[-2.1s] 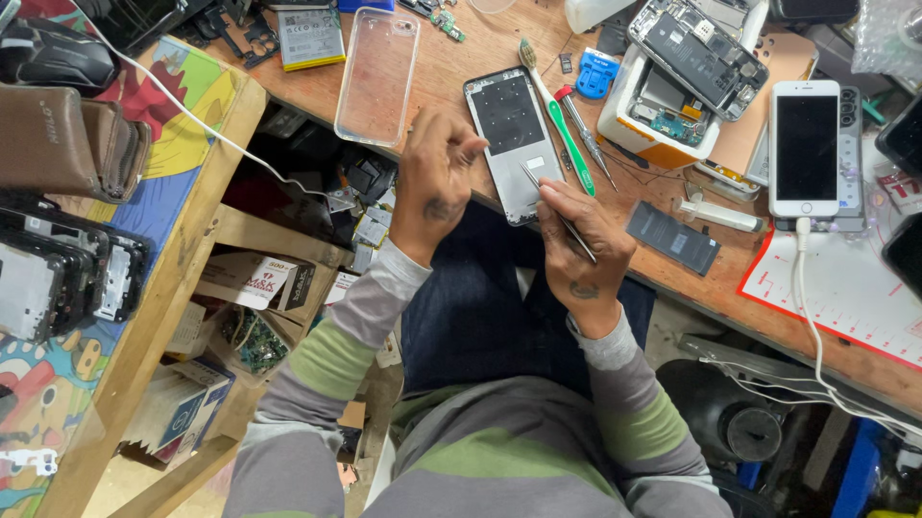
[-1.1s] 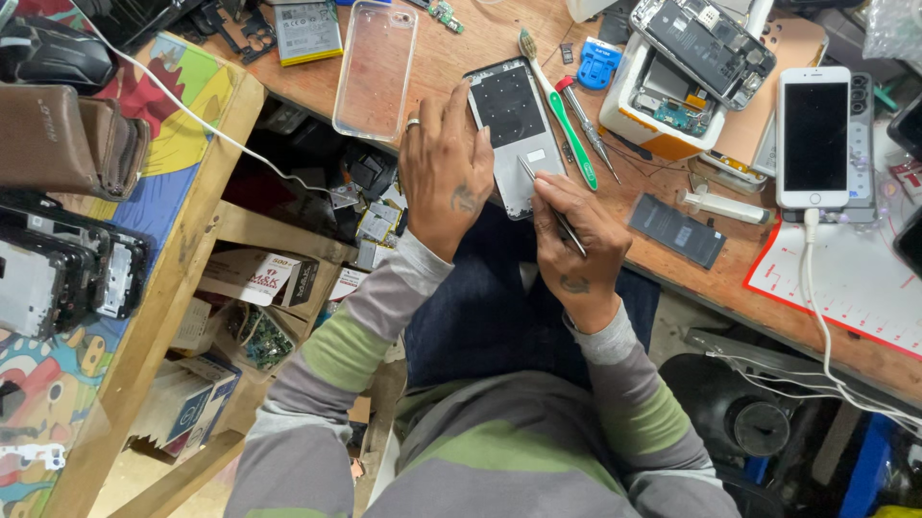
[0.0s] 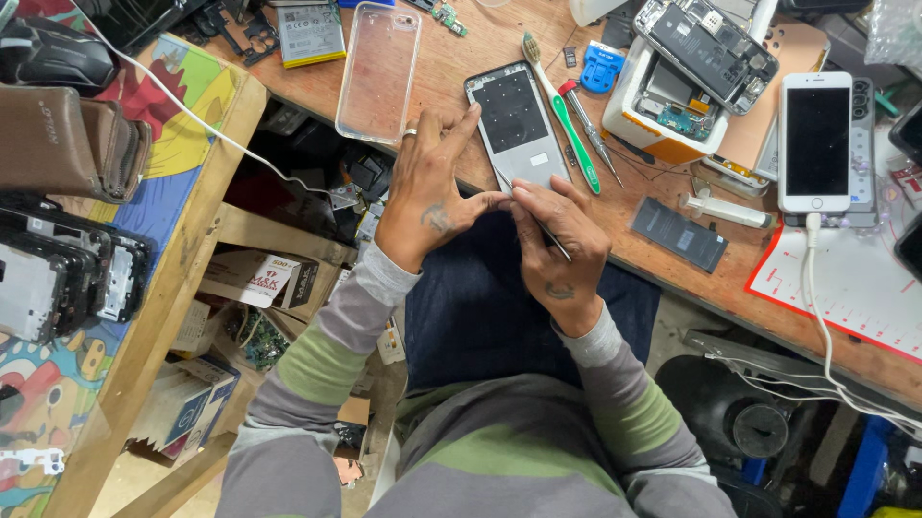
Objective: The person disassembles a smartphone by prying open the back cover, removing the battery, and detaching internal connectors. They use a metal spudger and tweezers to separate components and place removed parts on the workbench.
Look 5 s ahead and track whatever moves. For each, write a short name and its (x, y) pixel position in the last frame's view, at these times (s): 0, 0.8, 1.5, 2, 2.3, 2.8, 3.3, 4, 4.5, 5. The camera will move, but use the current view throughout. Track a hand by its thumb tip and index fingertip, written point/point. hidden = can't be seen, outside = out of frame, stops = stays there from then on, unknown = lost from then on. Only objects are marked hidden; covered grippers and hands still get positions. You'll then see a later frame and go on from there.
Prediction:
metal tweezers: (534, 216) (531, 217) (534, 221) (522, 202) (511, 177) (526, 207) (514, 182) (515, 193) (502, 166) (503, 166)
left hand: (508, 204)/(475, 106) (507, 206)/(474, 107) (509, 206)/(475, 106) (499, 205)/(474, 106) (504, 210)/(474, 107) (493, 198)/(463, 77) (489, 192)/(459, 75) (491, 195)/(460, 80) (489, 184)/(464, 81) (490, 174)/(465, 80)
right hand: (514, 202)/(515, 188) (512, 204)/(512, 190) (516, 212)/(515, 198) (508, 199)/(505, 180) (502, 182)/(494, 161) (513, 211)/(506, 176) (503, 188)/(495, 158) (512, 202)/(495, 167) (507, 180)/(489, 141) (504, 182)/(487, 145)

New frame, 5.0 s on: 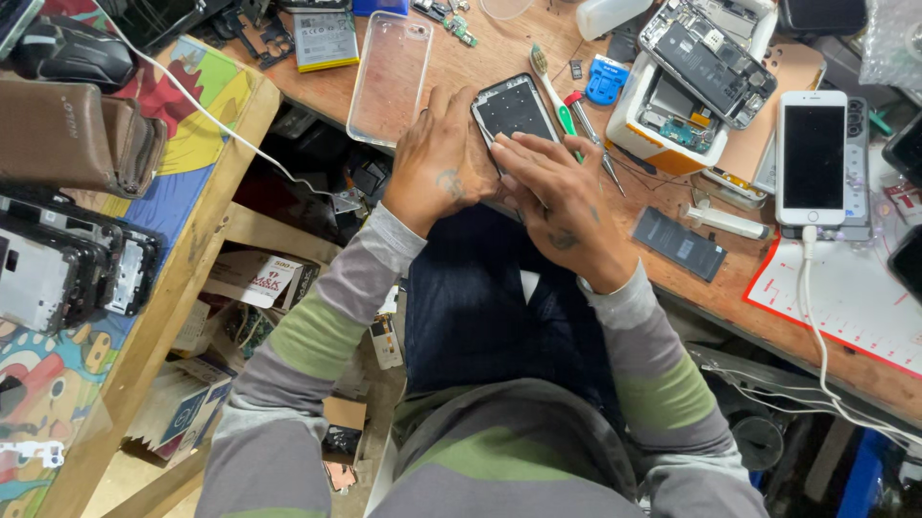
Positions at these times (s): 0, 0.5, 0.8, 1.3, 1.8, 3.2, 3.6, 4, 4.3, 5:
metal tweezers: (509, 168) (548, 173) (559, 213) (596, 209) (599, 214) (597, 214) (620, 227) (620, 219) (604, 221) (601, 217)
left hand: (495, 177)/(473, 84) (496, 161)/(477, 79) (499, 184)/(480, 187) (555, 188)/(554, 135) (552, 187)/(546, 136) (554, 189)/(548, 138) (582, 195)/(576, 168) (594, 177)/(572, 161) (596, 161)/(566, 149) (562, 172)/(556, 143)
right hand: (509, 184)/(494, 147) (554, 181)/(543, 150) (591, 215)/(559, 199) (596, 232)/(595, 209) (604, 232)/(601, 211) (597, 232)/(595, 212) (631, 244)/(624, 220) (630, 239)/(626, 217) (614, 237)/(610, 219) (611, 233)/(606, 218)

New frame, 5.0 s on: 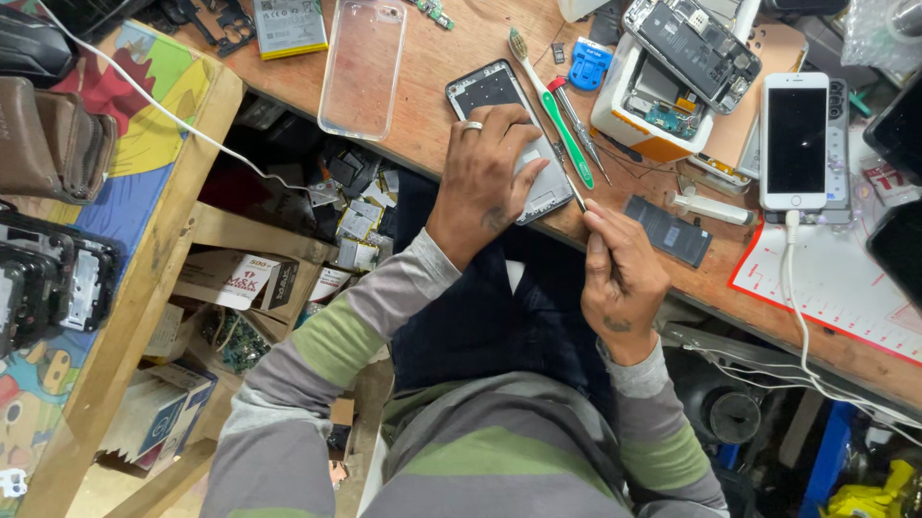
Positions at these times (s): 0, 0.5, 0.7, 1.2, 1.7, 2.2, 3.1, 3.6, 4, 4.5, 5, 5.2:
metal tweezers: (585, 210) (585, 211) (582, 210) (577, 201) (582, 210) (584, 211) (567, 184) (572, 190) (552, 156) (532, 121) (523, 100) (535, 123)
left hand: (544, 164)/(537, 134) (541, 163)/(535, 138) (542, 161)/(535, 138) (539, 161)/(533, 138) (540, 162)/(535, 139) (539, 162)/(534, 140) (540, 164)/(534, 139) (538, 166)/(528, 146) stops
right hand: (596, 227)/(591, 212) (596, 232)/(591, 217) (591, 232)/(589, 215) (589, 225)/(585, 205) (593, 232)/(590, 215) (596, 231)/(591, 215) (570, 196)/(566, 178) (577, 205)/(572, 189) (559, 171)/(555, 152) (537, 122)/(533, 107) (529, 111)/(524, 92) (542, 133)/(537, 114)

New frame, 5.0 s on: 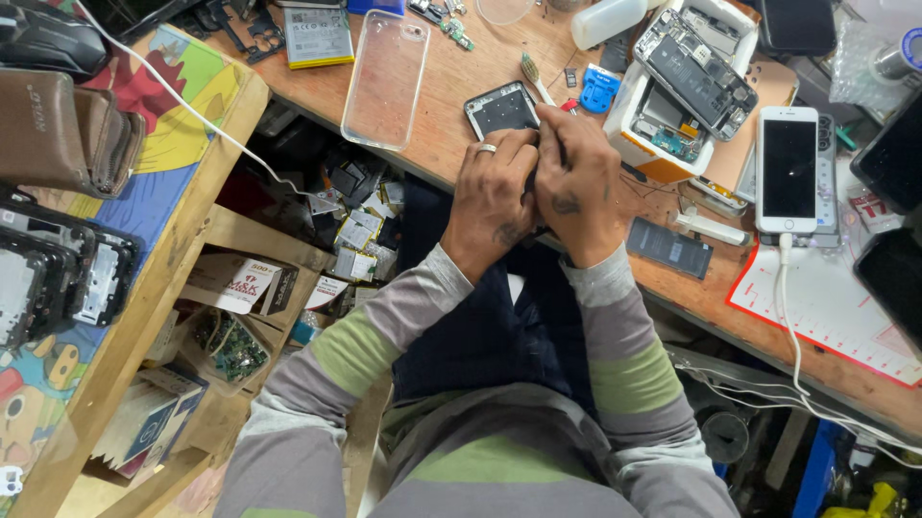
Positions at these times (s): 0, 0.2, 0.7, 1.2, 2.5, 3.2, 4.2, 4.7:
metal tweezers: (540, 115) (551, 137) (617, 250) (639, 238) (646, 247) (643, 248) (593, 225) (614, 224)
left hand: (545, 174)/(537, 158) (545, 175)/(538, 161) (551, 171)/(540, 165) (577, 172)/(572, 161) (572, 198)/(553, 171) (585, 220)/(566, 172) (579, 224)/(561, 169) (567, 189)/(577, 177)
right hand: (545, 125)/(541, 107) (557, 147)/(553, 128) (617, 257)/(615, 237) (650, 257)/(645, 235) (648, 252)/(648, 227) (644, 252)/(643, 229) (588, 231)/(591, 214) (614, 232)/(612, 212)

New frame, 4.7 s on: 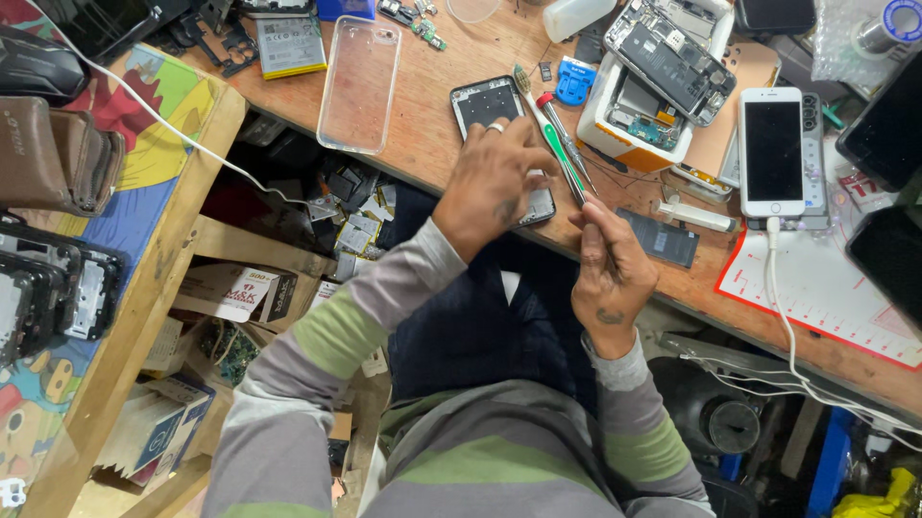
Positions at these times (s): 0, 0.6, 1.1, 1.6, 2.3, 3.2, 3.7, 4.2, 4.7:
opened smartphone chassis with battery: (503, 151) (503, 151) (503, 151) (503, 151) (503, 151) (499, 150) (454, 115) (480, 132) (465, 139)
green and white toothbrush: (553, 140) (553, 140) (553, 140) (553, 140) (553, 140) (553, 140) (553, 140) (553, 140) (532, 146)
left hand: (545, 183)/(553, 171) (557, 160)/(538, 155) (558, 149)/(538, 144) (554, 152)/(535, 153) (501, 174)/(480, 183) (490, 199)/(483, 216) (457, 168)/(439, 182) (500, 187)/(495, 171) (458, 173)/(438, 166)

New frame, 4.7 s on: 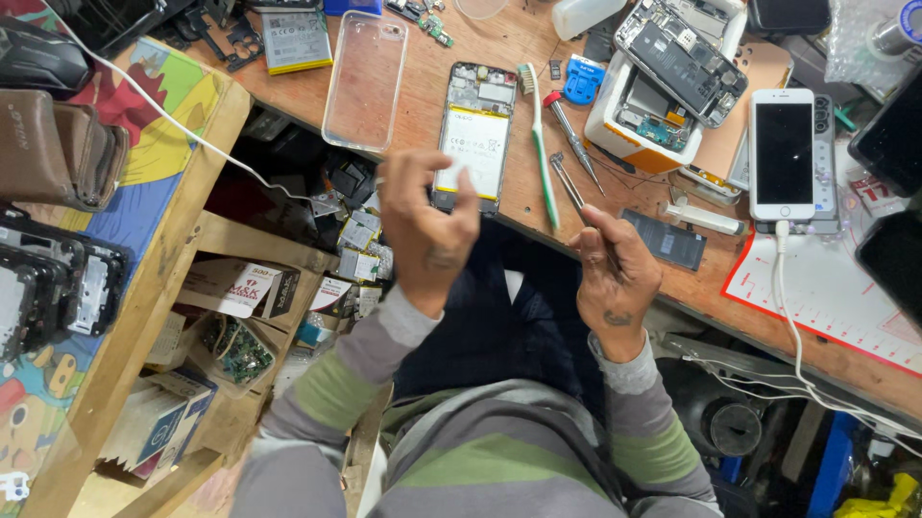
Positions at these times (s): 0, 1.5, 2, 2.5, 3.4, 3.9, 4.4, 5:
opened smartphone chassis with battery: (474, 138) (460, 127) (466, 150) (471, 150) (472, 160) (479, 159) (464, 142) (464, 140)
metal tweezers: (585, 211) (530, 126) stops
green and white toothbrush: (540, 147) (541, 106) stops
left hand: (466, 173)/(447, 165) (464, 208)/(447, 189) (429, 176)/(453, 186) (434, 172)/(462, 186) (421, 145)/(460, 168) (428, 143)/(465, 169) (438, 158)/(445, 198) (447, 162)/(448, 202)
right hand: (583, 230)/(588, 206) (502, 186)/(524, 139) (511, 171)/(490, 173) (511, 165)/(483, 167) (515, 174)/(490, 174) (520, 177)/(495, 171) (467, 201)/(500, 139) (469, 197)/(494, 139)

